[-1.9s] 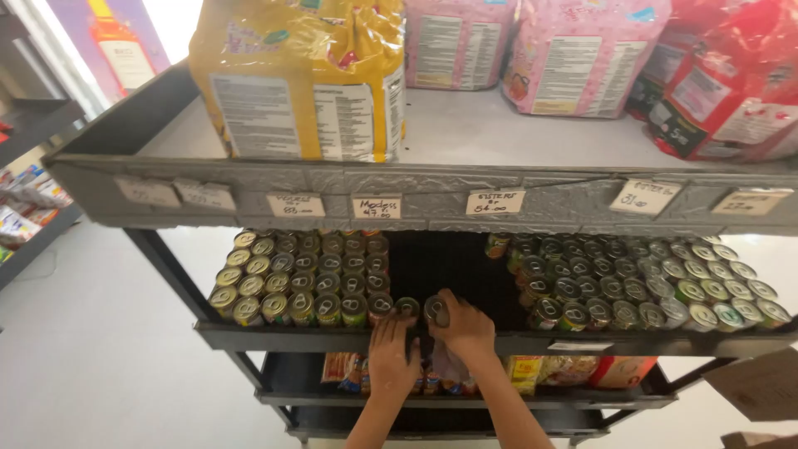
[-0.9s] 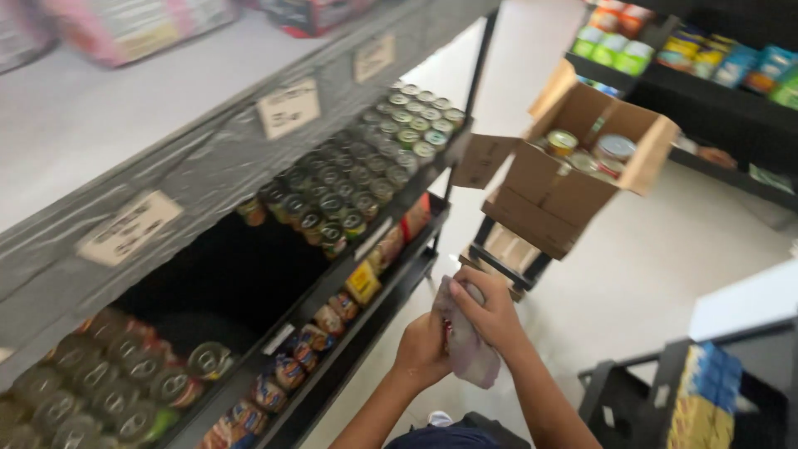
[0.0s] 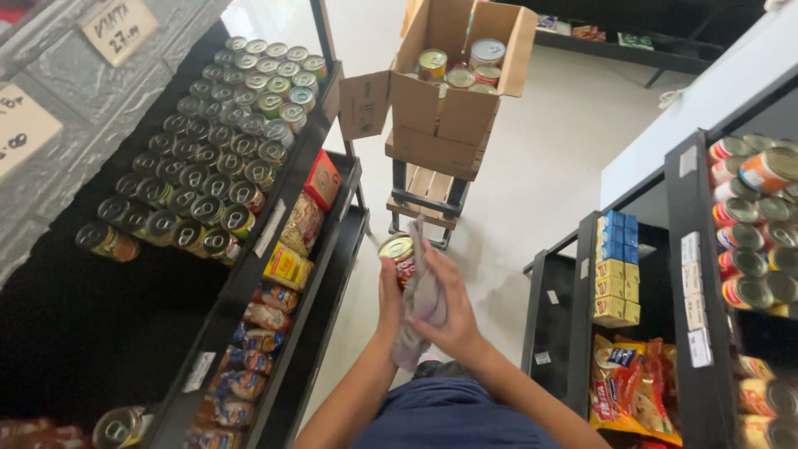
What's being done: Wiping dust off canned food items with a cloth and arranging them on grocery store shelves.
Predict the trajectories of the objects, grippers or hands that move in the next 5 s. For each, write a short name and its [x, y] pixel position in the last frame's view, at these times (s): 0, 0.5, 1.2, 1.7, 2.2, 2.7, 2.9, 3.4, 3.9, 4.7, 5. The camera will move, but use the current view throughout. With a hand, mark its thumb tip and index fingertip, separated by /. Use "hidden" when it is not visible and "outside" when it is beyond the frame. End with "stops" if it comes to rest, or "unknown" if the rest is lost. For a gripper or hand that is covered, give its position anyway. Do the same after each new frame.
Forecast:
grey-purple cloth: [420, 299] [432, 291] [439, 312] [398, 340] [361, 310] [361, 318] [281, 298] [200, 285] [185, 293] outside outside
red Young's Town sardine can: [399, 258] [394, 284] [392, 296] [348, 335] [327, 334] [315, 330] [225, 295] [146, 256] [117, 247] [134, 248] [134, 248]
yellow-labelled can: [121, 428] [121, 428] [121, 428] [121, 428] [121, 428] [121, 428] [121, 428] [121, 428] [121, 428] [121, 428] [89, 448]
left hand: [390, 258]/[415, 244] [408, 285]/[393, 265] [398, 301]/[374, 287] [337, 345]/[331, 324] [301, 347]/[301, 323] [300, 344]/[284, 315] [222, 294]/[195, 284] [156, 246]/[125, 263] [125, 261]/[97, 266] outside outside
right hand: [410, 320]/[431, 254] [423, 274]/[416, 247] [445, 293]/[393, 262] [383, 329]/[364, 298] [367, 322]/[335, 291] [322, 330]/[302, 320] [249, 297]/[242, 296] [176, 290]/[159, 242] [161, 297]/[142, 254] outside/[74, 431] outside/[59, 433]

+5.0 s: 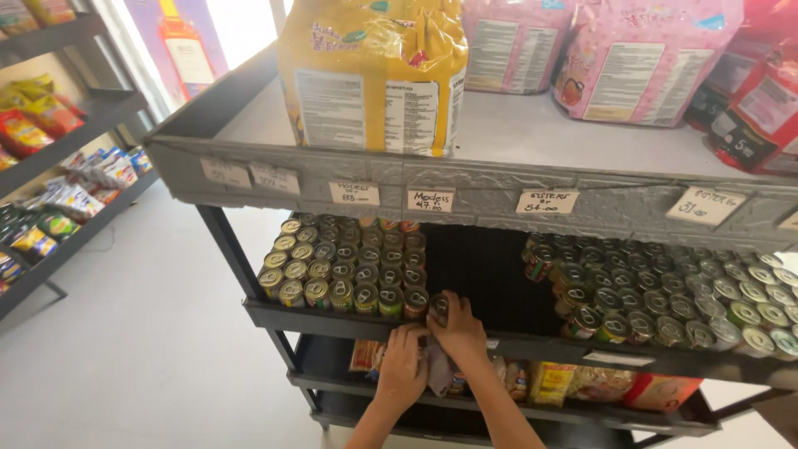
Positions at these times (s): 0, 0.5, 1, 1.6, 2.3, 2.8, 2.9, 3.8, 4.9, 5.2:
grey-purple cloth: [438, 365] [474, 381] [585, 417] outside outside outside outside outside outside [631, 427]
yellow-labelled can: [439, 308] [461, 330] [553, 437] outside outside outside outside outside [632, 447] [597, 354]
left hand: [420, 351]/[423, 333] [456, 338]/[453, 301] outside/[603, 395] outside outside outside outside outside/[569, 448] outside/[631, 416] [619, 377]/[598, 330]
right hand: [425, 317]/[448, 290] [459, 338]/[473, 307] [567, 417]/[576, 409] outside outside outside outside outside outside/[619, 448] [648, 399]/[634, 386]

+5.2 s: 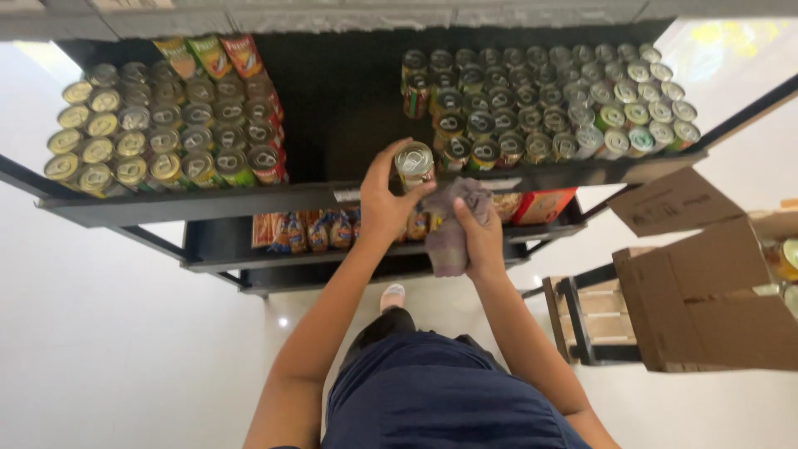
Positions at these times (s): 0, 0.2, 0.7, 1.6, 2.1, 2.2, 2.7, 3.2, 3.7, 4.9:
grey-purple cloth: [451, 227] [459, 189] [435, 178] [354, 265] [273, 206] [270, 205] [271, 198] [376, 235] [409, 367] outside
yellow-labelled can: [415, 167] [401, 124] [421, 111] [413, 108] stops
red Fresco sardine can: [266, 163] [266, 163] [266, 163] [266, 163] [266, 163] [266, 163] [273, 147] [339, 230] [405, 340] outside
left hand: [432, 184]/[409, 141] [413, 140]/[403, 108] [439, 120]/[414, 88] [325, 237]/[324, 232] [203, 213]/[202, 206] [197, 202]/[198, 194] [224, 176]/[212, 141] [338, 256]/[336, 212] [393, 348]/[407, 321] outside
right hand: [463, 200]/[459, 192] [481, 150]/[472, 158] [447, 132]/[445, 140] [342, 231]/[344, 230] [254, 165]/[250, 126] [239, 159]/[250, 121] [253, 158]/[263, 124] [400, 210]/[404, 205] [436, 314]/[425, 315] outside

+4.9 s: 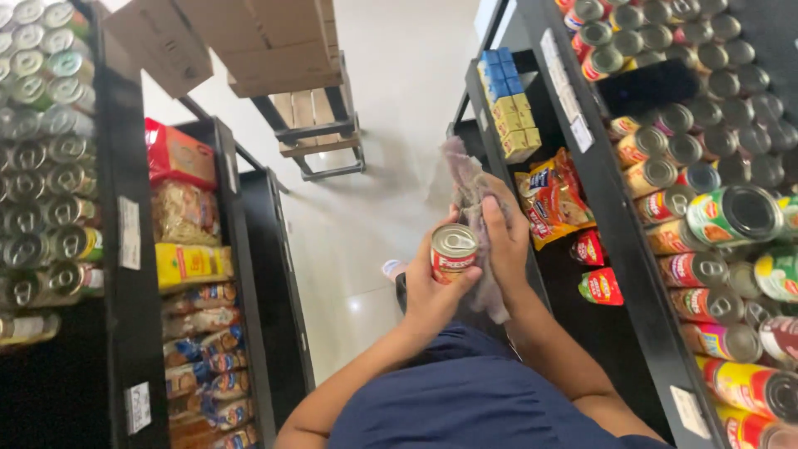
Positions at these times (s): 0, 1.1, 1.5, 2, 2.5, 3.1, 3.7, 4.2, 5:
grey-purple cloth: [478, 218] [545, 176] [420, 269] [337, 245] [272, 288] [179, 321] [159, 315] [83, 349] outside
red Fresco sardine can: [454, 253] [468, 244] [392, 216] [332, 254] [235, 290] [109, 337] [14, 331] [12, 337] [12, 337]
left hand: [474, 260]/[447, 209] [485, 247]/[473, 202] [405, 213]/[377, 185] [339, 258]/[315, 235] [205, 294]/[196, 278] [45, 360]/[58, 345] [7, 318]/outside [98, 363]/[61, 391] outside
right hand: [491, 200]/[470, 187] [548, 149]/[523, 151] [412, 232]/[418, 203] [328, 209]/[294, 211] [224, 301]/[193, 288] [92, 319]/[88, 357] [92, 331]/[72, 330] [41, 329]/[30, 310] outside

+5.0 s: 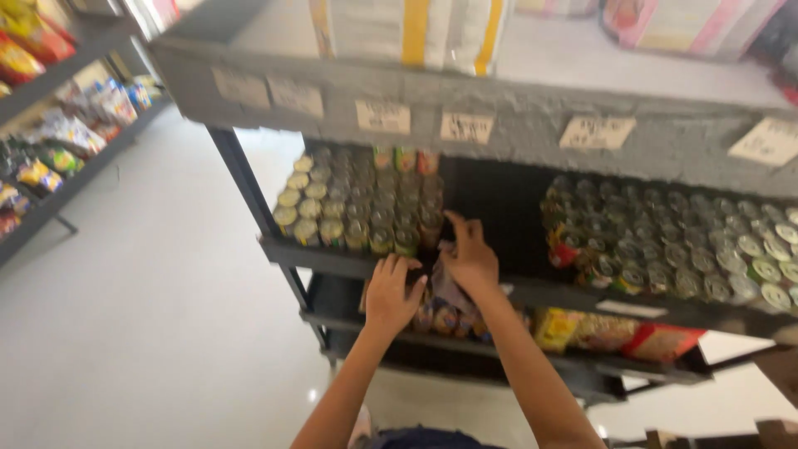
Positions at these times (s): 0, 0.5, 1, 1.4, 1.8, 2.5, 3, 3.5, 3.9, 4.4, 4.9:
grey-purple cloth: [449, 284] [438, 282] [551, 339] [559, 437] outside outside outside outside outside outside outside
red Fresco sardine can: [431, 228] [428, 231] [484, 352] [515, 374] [550, 399] outside [627, 442] outside outside outside [574, 442]
left hand: [423, 277]/[415, 265] [403, 265]/[400, 239] [493, 375]/[480, 303] outside/[557, 365] outside/[593, 390] outside [654, 435]/outside outside outside/[652, 432] [558, 411]/[610, 430] [627, 448]/[595, 409]
right hand: [443, 245]/[448, 211] [427, 252]/[430, 218] [551, 311]/[547, 292] [563, 382]/[564, 370] [613, 439]/[625, 426] outside outside outside/[684, 440] outside outside outside

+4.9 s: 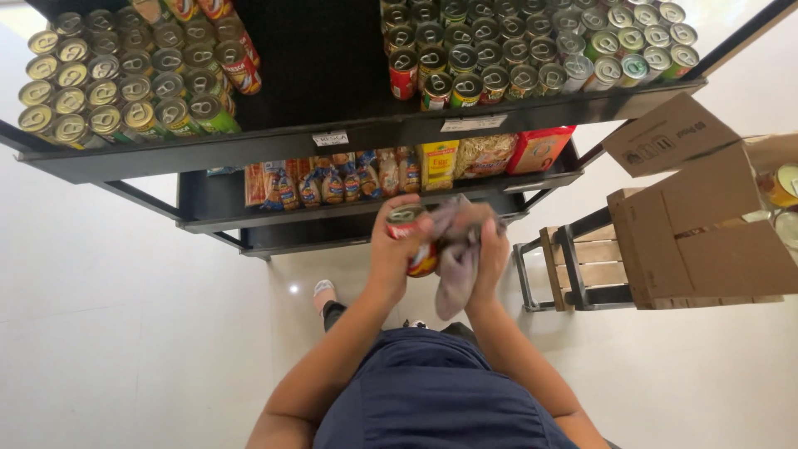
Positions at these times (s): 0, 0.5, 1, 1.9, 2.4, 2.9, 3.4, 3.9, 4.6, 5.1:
grey-purple cloth: [456, 253] [417, 244] [454, 153] [370, 181] [309, 97] [289, 50] [286, 34] [275, 33] [261, 32] [270, 48]
red Fresco sardine can: [410, 237] [394, 179] [395, 60] [426, 84] stops
red-orange Fresco sardine can: [214, 7] [214, 7] [214, 7] [214, 7] [214, 7] [214, 7] outside outside [178, 0] [204, 6]
left hand: [427, 223]/[416, 201] [422, 173]/[404, 156] [418, 61]/[391, 33] [370, 173]/[360, 154] [231, 98]/[224, 91] outside outside outside outside [205, 5]/outside
right hand: [476, 237]/[451, 231] [426, 174]/[399, 175] [463, 108]/[464, 112] [388, 150]/[378, 136] [293, 56]/[301, 54] [243, 19]/outside [246, 8]/outside [223, 8]/outside [214, 10]/outside [238, 4]/[242, 4]

